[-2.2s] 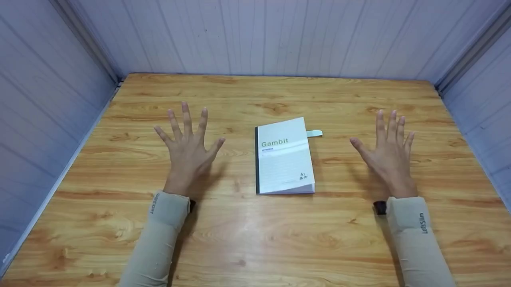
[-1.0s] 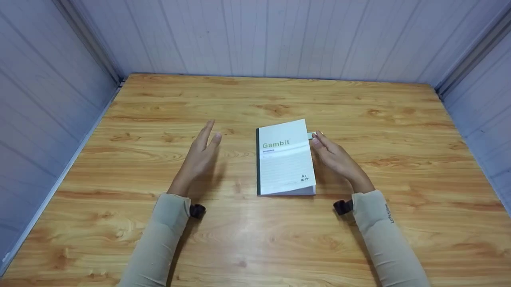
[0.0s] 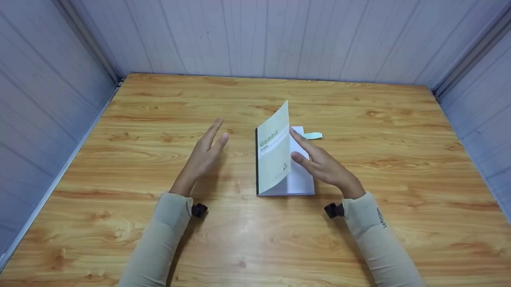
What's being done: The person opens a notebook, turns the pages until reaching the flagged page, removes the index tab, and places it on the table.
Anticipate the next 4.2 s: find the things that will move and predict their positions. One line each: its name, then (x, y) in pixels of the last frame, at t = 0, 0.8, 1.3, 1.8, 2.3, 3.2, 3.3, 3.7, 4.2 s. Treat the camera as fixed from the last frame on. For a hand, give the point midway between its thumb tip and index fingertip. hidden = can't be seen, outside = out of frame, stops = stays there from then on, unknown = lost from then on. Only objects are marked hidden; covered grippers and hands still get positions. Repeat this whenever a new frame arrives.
white Gambit notebook: (281, 156) (278, 157) (272, 157) (263, 157) (259, 157) (266, 157) stops
left hand: (222, 124) (235, 125) (239, 134) (232, 141) (226, 155) (228, 164) (228, 164) unknown
right hand: (289, 139) (257, 158) (256, 160) (271, 157) (284, 168) (301, 167) stops

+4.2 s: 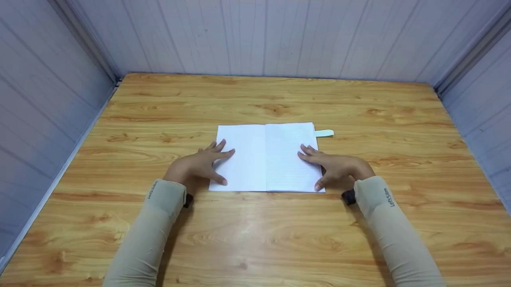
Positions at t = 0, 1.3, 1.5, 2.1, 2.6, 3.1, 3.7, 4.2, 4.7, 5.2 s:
left hand: (228, 164) (229, 164) (230, 161) (258, 156) (283, 165) (294, 175) (297, 180) (292, 172) (283, 153) (265, 140)

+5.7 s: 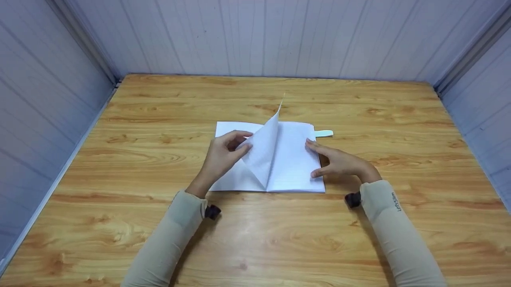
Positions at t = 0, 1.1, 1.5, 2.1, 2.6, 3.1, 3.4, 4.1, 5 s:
left hand: (249, 139) (233, 145) (232, 146) (230, 165) stops

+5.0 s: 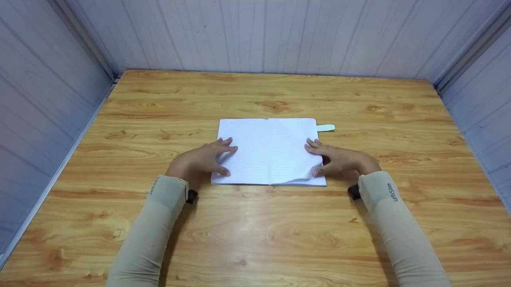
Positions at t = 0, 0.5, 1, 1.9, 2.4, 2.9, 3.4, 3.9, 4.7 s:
left hand: (232, 159) (238, 150) (264, 152) (296, 169) (299, 172) (297, 167) (295, 157) (287, 145) (268, 130)

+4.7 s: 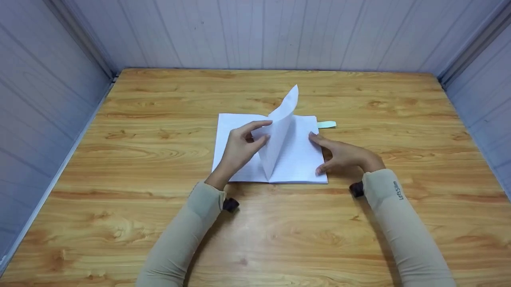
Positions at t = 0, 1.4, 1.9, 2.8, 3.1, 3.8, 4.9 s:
left hand: (268, 128) (253, 133) (245, 138) (233, 158) stops

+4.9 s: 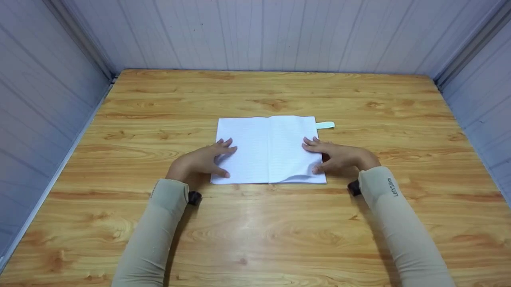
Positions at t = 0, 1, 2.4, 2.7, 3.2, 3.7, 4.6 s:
left hand: (230, 160) (231, 159) (274, 157) (286, 161) (296, 168) (301, 169) (297, 158)

